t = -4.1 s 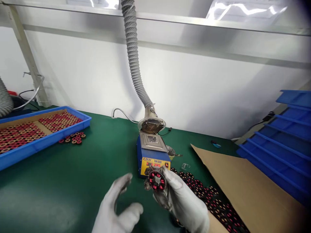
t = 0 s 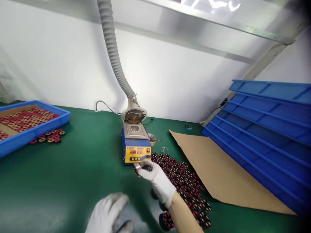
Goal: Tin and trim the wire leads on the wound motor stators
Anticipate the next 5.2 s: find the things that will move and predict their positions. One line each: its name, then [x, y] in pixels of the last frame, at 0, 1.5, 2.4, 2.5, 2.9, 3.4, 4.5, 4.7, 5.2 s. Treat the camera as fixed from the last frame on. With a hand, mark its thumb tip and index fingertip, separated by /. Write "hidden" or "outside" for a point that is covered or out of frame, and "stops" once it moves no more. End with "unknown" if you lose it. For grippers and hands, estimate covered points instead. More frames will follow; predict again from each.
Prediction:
red-wound motor stator: [138, 168] [135, 154] [130, 155] [131, 154] [131, 153] [136, 152] [137, 156] [135, 161] [138, 148]
left hand: [130, 217]/[127, 198] [132, 156]/[138, 144] [113, 143]/[119, 144] [122, 149]/[126, 140] [119, 149]/[125, 139] [130, 164]/[134, 141] [126, 158]/[133, 157] [114, 150]/[116, 148] [116, 149]/[121, 150]
right hand: [134, 166]/[135, 166] [137, 152]/[130, 146] [133, 153]/[127, 148] [134, 152]/[128, 147] [132, 154]/[128, 147] [146, 147]/[132, 146] [144, 154]/[134, 147] [147, 159]/[133, 148] [134, 155]/[143, 144]

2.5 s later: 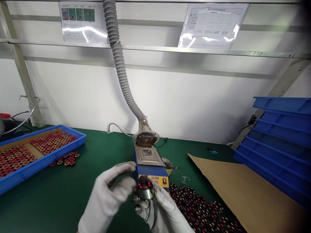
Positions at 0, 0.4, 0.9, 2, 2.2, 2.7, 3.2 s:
red-wound motor stator: [144, 188] [144, 188] [151, 189] [151, 195] [150, 200] [153, 183] [154, 189]
left hand: [135, 183]/[139, 174] [133, 183]/[138, 172] [144, 202]/[148, 175] [140, 195]/[147, 195] [127, 184]/[129, 183] [129, 184]/[134, 188] [134, 175]/[132, 166]
right hand: [148, 186]/[141, 179] [146, 189]/[141, 178] [161, 183]/[145, 180] [158, 193]/[148, 182] [162, 201]/[147, 182] [148, 191]/[157, 177] [147, 193]/[159, 198]

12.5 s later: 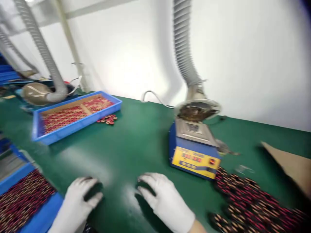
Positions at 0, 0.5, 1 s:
pile of dark wound stators: [253, 204] outside outside
right hand: [144, 185]/[141, 180] outside outside

